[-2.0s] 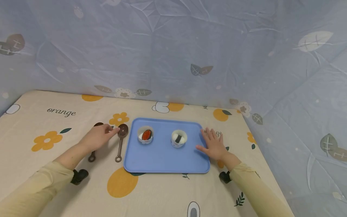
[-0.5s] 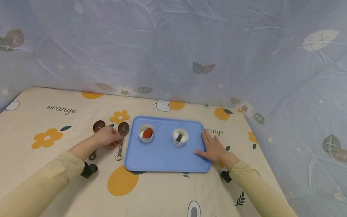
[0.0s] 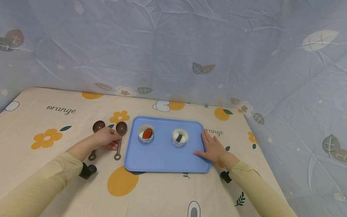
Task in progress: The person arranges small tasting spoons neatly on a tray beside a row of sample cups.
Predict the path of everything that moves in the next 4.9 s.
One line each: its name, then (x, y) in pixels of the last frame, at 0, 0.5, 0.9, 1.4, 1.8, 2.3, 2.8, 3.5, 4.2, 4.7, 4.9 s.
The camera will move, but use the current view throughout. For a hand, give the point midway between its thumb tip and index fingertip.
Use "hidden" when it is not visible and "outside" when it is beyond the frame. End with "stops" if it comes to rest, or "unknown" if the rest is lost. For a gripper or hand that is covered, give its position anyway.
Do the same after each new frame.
brown plastic spoon: (120, 139) (120, 137) (120, 136) (121, 131) (123, 129) (129, 127) (136, 127) (145, 128) (154, 132) (160, 137) (162, 139)
left hand: (118, 139) (118, 137) (118, 135) (118, 130) (121, 128) (126, 126) (132, 126) (141, 127) (150, 131) (156, 136) (157, 137)

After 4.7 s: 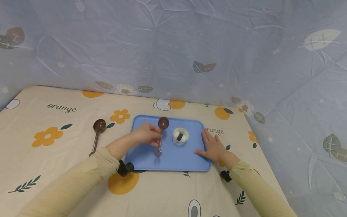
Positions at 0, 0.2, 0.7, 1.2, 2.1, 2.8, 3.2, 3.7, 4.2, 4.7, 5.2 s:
brown plastic spoon: (161, 136) (163, 137) (164, 141) (165, 145) (163, 147) stops
left hand: (157, 135) (158, 136) (159, 140) (160, 143) (158, 145) (158, 146) (157, 145) (153, 148) (144, 140) (116, 125) (99, 123)

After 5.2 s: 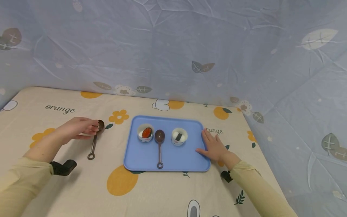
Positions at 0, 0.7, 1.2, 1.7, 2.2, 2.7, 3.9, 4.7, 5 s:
brown plastic spoon: (95, 138) (95, 138) (95, 138) (95, 139) (97, 136) (101, 133) (117, 127) (134, 124) (141, 125)
left hand: (97, 124) (90, 131) (95, 136) (95, 136) (96, 134) (102, 130) (116, 123) (132, 122) (137, 123)

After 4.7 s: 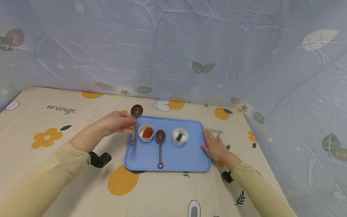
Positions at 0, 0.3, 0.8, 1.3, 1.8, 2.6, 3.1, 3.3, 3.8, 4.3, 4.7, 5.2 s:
brown plastic spoon: (135, 124) (142, 125) (152, 126) (163, 127) (174, 131) (192, 139) (197, 142) (197, 144) (198, 146) (196, 148) (195, 149) (193, 150)
left hand: (133, 122) (138, 123) (148, 124) (159, 125) (169, 128) (185, 137) (190, 140) (190, 142) (191, 144) (190, 146) (189, 147) (187, 147)

